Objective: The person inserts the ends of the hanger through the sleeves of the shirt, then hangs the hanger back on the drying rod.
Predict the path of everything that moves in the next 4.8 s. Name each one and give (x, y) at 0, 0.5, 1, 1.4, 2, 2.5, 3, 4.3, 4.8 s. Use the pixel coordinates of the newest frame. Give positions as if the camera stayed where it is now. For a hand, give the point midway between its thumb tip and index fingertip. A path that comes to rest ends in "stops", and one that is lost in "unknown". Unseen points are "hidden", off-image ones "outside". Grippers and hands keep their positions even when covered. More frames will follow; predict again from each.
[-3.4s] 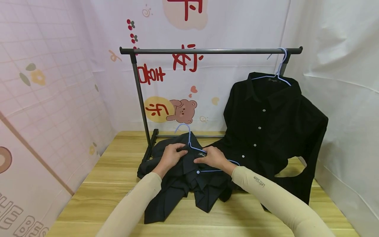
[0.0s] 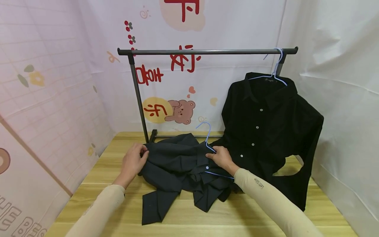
light blue wire hanger: (208, 147) (208, 147) (208, 147) (208, 148) (208, 148) (207, 148) (208, 148) (186, 140) (184, 138)
left hand: (149, 153) (155, 174) unknown
right hand: (210, 156) (209, 157) (210, 158) (209, 158) (210, 158) (209, 158) (209, 158) (206, 151) (206, 143)

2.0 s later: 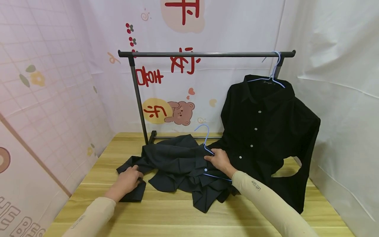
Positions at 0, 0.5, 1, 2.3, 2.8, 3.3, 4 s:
light blue wire hanger: (207, 149) (207, 149) (207, 149) (185, 140) (184, 139) (181, 143) (179, 142)
left hand: (140, 180) (90, 155) (96, 154) (163, 152) (161, 149) (171, 150) (169, 149)
right hand: (209, 159) (208, 159) (209, 159) (205, 151) (205, 144) (201, 145) (201, 165)

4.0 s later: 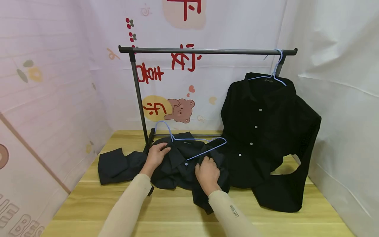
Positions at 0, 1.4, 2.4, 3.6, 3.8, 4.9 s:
left hand: (170, 147) (169, 142) (167, 145) (178, 140) (173, 141) (176, 145)
right hand: (202, 163) (223, 145) (225, 142) (198, 147) (210, 144) (216, 144)

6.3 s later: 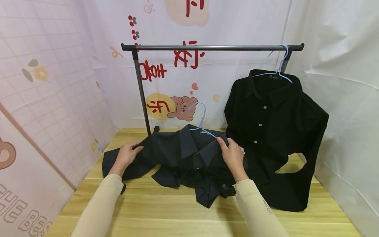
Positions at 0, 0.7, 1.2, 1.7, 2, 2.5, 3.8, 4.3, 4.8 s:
dark gray button-up shirt: (188, 163) (187, 164) (187, 162) (188, 163) (188, 162) (186, 155) (191, 138) (189, 144) (189, 143)
light blue wire hanger: (202, 129) (194, 134) (186, 129) (191, 133) (194, 135) (180, 124) (150, 106) (154, 108) (156, 109)
left hand: (141, 146) (177, 136) (178, 135) (181, 137) (183, 139) (169, 132) (146, 116) (148, 117) (150, 119)
right hand: (222, 145) (217, 147) (212, 140) (203, 146) (207, 141) (217, 135) (257, 107) (233, 127) (211, 169)

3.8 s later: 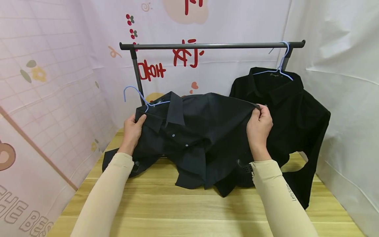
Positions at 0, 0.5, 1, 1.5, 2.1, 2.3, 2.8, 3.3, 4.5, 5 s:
dark gray button-up shirt: (191, 138) (189, 143) (189, 143) (190, 145) (189, 152) (189, 153) (190, 154) (193, 154) (198, 146) (198, 145)
light blue wire hanger: (149, 106) (153, 108) (156, 109) (158, 110) (170, 118) (174, 122) (179, 119) (195, 119) (235, 116) (235, 116)
left hand: (145, 116) (147, 117) (149, 118) (151, 120) (161, 125) (164, 128) (167, 128) (149, 136) (120, 167) (106, 144)
right hand: (257, 106) (233, 126) (212, 169) (224, 163) (218, 127) (212, 133) (216, 134) (228, 139) (246, 151) (244, 152)

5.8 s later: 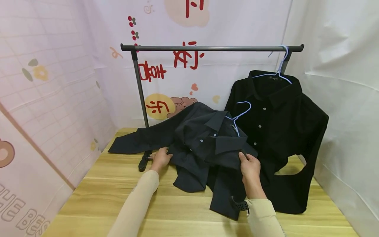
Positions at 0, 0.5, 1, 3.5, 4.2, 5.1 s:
dark gray button-up shirt: (197, 147) (197, 145) (187, 147) (188, 149) (184, 153) (185, 153)
light blue wire hanger: (235, 120) (239, 120) (243, 118) (242, 119) (242, 118) (239, 115)
left hand: (169, 151) (145, 140) (103, 127) (107, 161) (121, 156) (216, 199)

